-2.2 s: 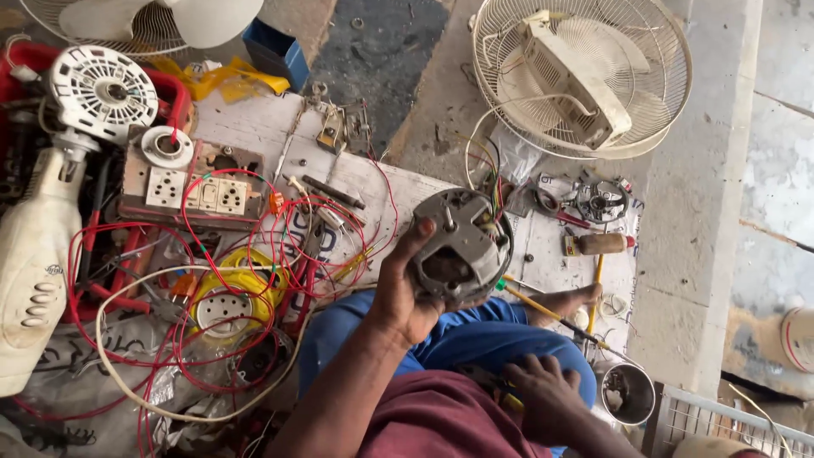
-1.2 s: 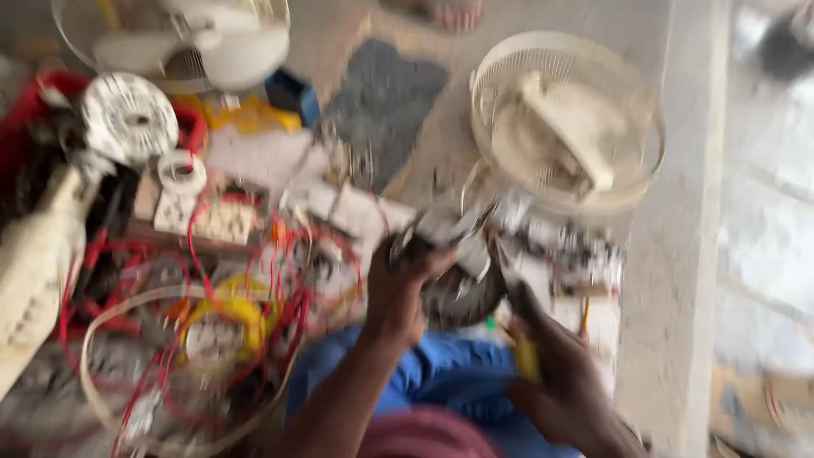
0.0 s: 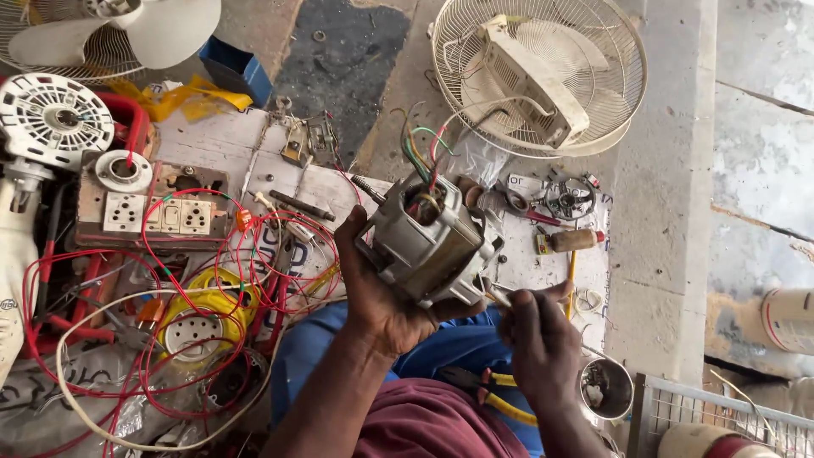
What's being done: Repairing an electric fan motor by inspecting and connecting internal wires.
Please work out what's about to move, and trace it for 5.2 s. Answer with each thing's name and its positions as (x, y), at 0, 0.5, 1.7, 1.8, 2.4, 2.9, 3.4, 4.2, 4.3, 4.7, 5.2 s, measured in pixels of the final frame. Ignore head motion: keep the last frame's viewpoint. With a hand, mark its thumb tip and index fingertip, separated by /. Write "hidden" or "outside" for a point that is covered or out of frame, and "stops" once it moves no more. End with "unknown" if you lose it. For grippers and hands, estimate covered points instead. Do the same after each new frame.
grey metal fan motor: (426, 239) (427, 254) (456, 279) (456, 268) (437, 261) (420, 244) (438, 253) (445, 277) (451, 281) (436, 299) (404, 265)
yellow-handled pliers: (486, 388) (486, 388) (486, 388) (486, 388) (486, 388) (486, 388) (486, 388) (710, 318) (590, 327) (640, 297) (530, 410)
left hand: (350, 211)/(443, 199) (352, 211)/(445, 203) (393, 238)/(453, 236) (397, 239)/(451, 233) (362, 222)/(440, 219) (349, 221)/(421, 211) (440, 281)/(436, 216) (459, 317)/(421, 229) (464, 327)/(419, 232) (443, 335)/(427, 253) (352, 233)/(412, 228)
right hand: (524, 299)/(509, 312) (514, 324)/(494, 337) (485, 336)/(469, 330) (486, 326)/(469, 324) (493, 315)/(479, 330) (484, 307)/(480, 289) (503, 385)/(499, 354) (649, 362)/(660, 294) (617, 346)/(629, 274) (619, 358)/(605, 291) (551, 452)/(537, 405)

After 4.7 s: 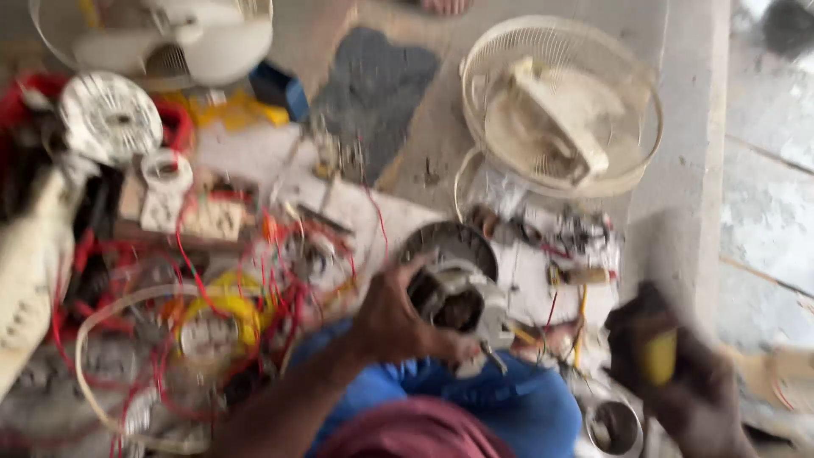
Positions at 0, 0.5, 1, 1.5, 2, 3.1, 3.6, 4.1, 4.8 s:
grey metal fan motor: (458, 309) (426, 274) (471, 281) (457, 285) (457, 267) (465, 268) (461, 269) (456, 273) (457, 282)
yellow-handled pliers: (655, 324) (530, 431) (509, 404) (505, 416) outside (527, 418) (533, 423) (561, 431) (594, 345)
left hand: (465, 344)/(450, 264) (378, 239)/(437, 239) (455, 287)/(463, 278) (459, 279)/(449, 250) (458, 261)/(446, 239) (465, 265)/(454, 248) (464, 265)/(451, 248) (445, 253)/(446, 237) (428, 244)/(464, 243)
right hand: (627, 384)/(617, 317) outside/(536, 427) (473, 330)/(495, 283) (533, 446)/(522, 410) outside outside outside outside/(548, 433) (559, 361)/(577, 337)

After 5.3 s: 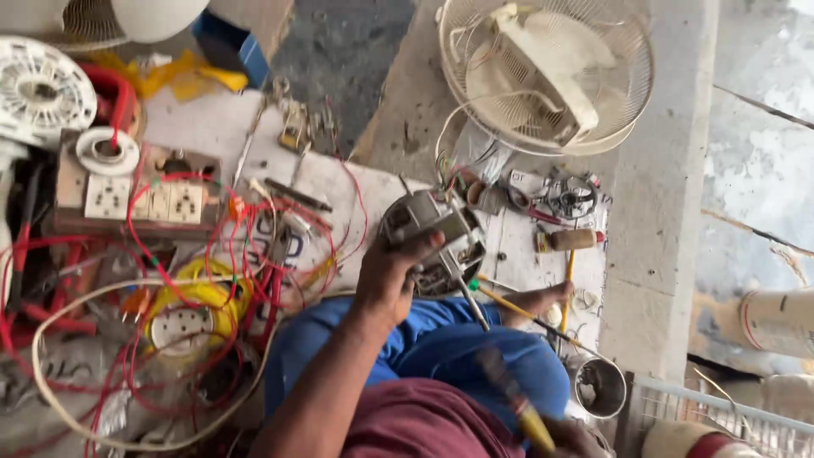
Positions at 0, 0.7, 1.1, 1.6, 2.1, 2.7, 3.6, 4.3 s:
yellow-handled pliers: (520, 405) (498, 416) (498, 416) (498, 416) (498, 416) (498, 416) (498, 416) (518, 416)
left hand: (434, 234)/(422, 202) (447, 282)/(438, 280) (385, 270)/(385, 263) (382, 241)/(383, 258) (379, 243)/(375, 253) (383, 242)/(384, 268) (475, 264)/(424, 201) (436, 236)/(418, 213)
right hand: (536, 409)/(527, 378) (521, 254)/(515, 240) (520, 252)/(513, 242) (519, 243)/(512, 243) (515, 244)/(508, 242) (515, 244)/(516, 268) (514, 287)/(503, 281) (537, 457)/(530, 395)

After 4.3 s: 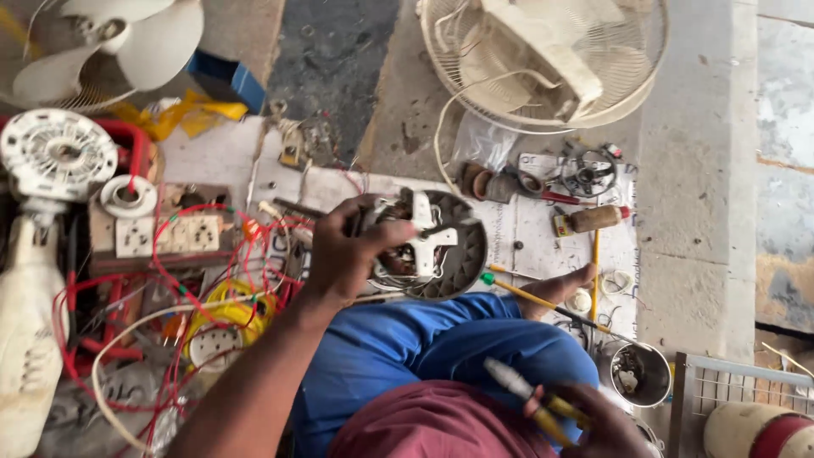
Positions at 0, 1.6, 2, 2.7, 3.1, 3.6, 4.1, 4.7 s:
grey metal fan motor: (407, 242) (382, 229) (436, 245) (423, 243) (423, 240) (427, 238) stops
yellow-handled pliers: (535, 401) (521, 424) (507, 420) stops
left hand: (405, 231)/(395, 208) (403, 236)/(375, 191) (455, 243)/(419, 213) (369, 243)/(372, 249) (365, 233)/(368, 257) (371, 232)/(375, 255) (366, 232)/(369, 262) (365, 236)/(370, 260)
right hand: (562, 442)/(551, 378) (600, 413)/(600, 401) (521, 257)/(521, 231) (522, 239)/(515, 243) (513, 222)/(508, 224) (512, 213)/(517, 242) (513, 221)/(517, 256) (517, 222)/(511, 248)

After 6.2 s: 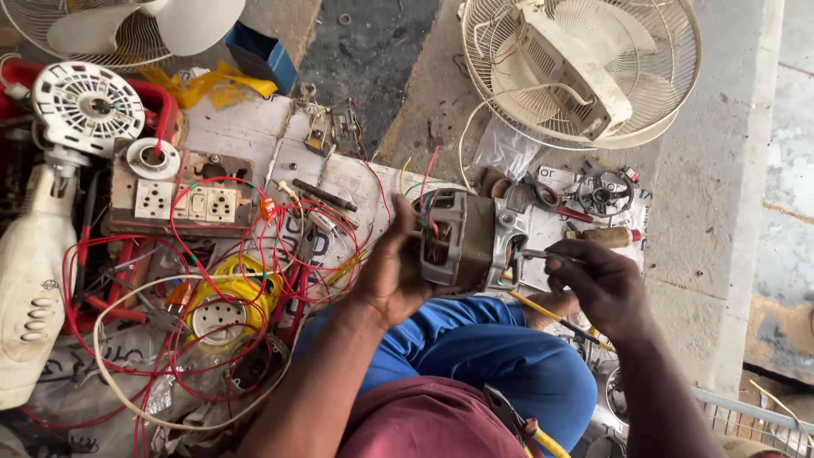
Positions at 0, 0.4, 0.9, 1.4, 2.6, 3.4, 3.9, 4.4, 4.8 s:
grey metal fan motor: (471, 243) (457, 237) (437, 249) (445, 253) (432, 224) (446, 215) (465, 243) (467, 251) (451, 256)
yellow-handled pliers: (527, 430) (527, 430) (527, 430) (527, 430) (577, 360) (633, 368) (527, 427) stops
left hand: (405, 206)/(456, 212) (333, 201)/(439, 193) (378, 214)/(403, 205) (383, 233)/(428, 226) (425, 226)/(406, 188) (430, 203)/(431, 194) (478, 232)/(462, 211) (439, 255)/(434, 235) (406, 261)/(409, 251)
right hand: (558, 264)/(550, 255) (543, 285)/(542, 271) (535, 276)/(526, 327) (527, 288)/(515, 267) (595, 354)/(538, 342) (588, 407)/(564, 381) (562, 277)/(555, 268) (551, 258)/(547, 242) (546, 264)/(541, 262)

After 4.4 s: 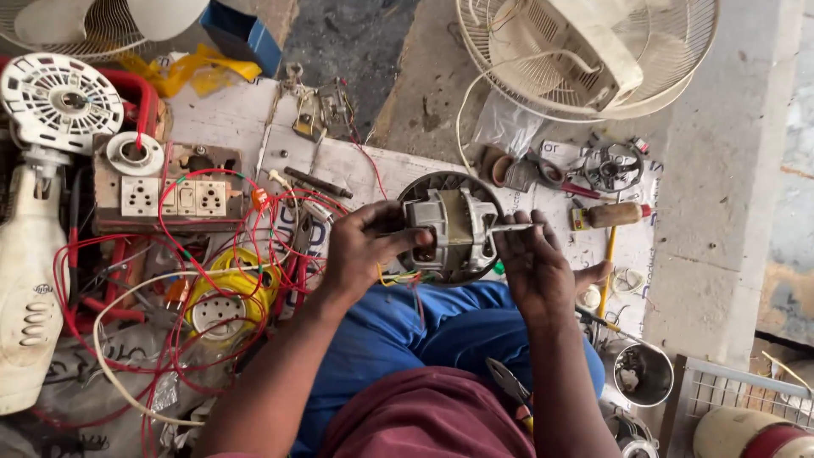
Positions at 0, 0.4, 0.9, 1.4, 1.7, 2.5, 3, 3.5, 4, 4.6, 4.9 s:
grey metal fan motor: (449, 232) (435, 237) (438, 237) (442, 242) (442, 243) (446, 245) (446, 245) (446, 246) (448, 234) (478, 221) (464, 229)
left hand: (418, 238)/(412, 218) (385, 246)/(388, 236) (376, 237)/(380, 249) (379, 233)/(381, 266) (384, 247)/(386, 241) (380, 241)/(385, 250) (384, 248)/(389, 241) (383, 240)/(383, 258) (382, 223)/(391, 248) (303, 231)/(312, 231) (326, 233)/(314, 230)
right hand: (537, 232)/(532, 216) (533, 238)/(528, 236) (530, 220)/(527, 221) (528, 219)/(531, 248) (526, 239)/(517, 229) (534, 237)/(521, 239) (527, 245)/(520, 241) (526, 236)/(521, 250) (530, 227)/(532, 249) (556, 229)/(551, 242) (576, 260)/(551, 260)

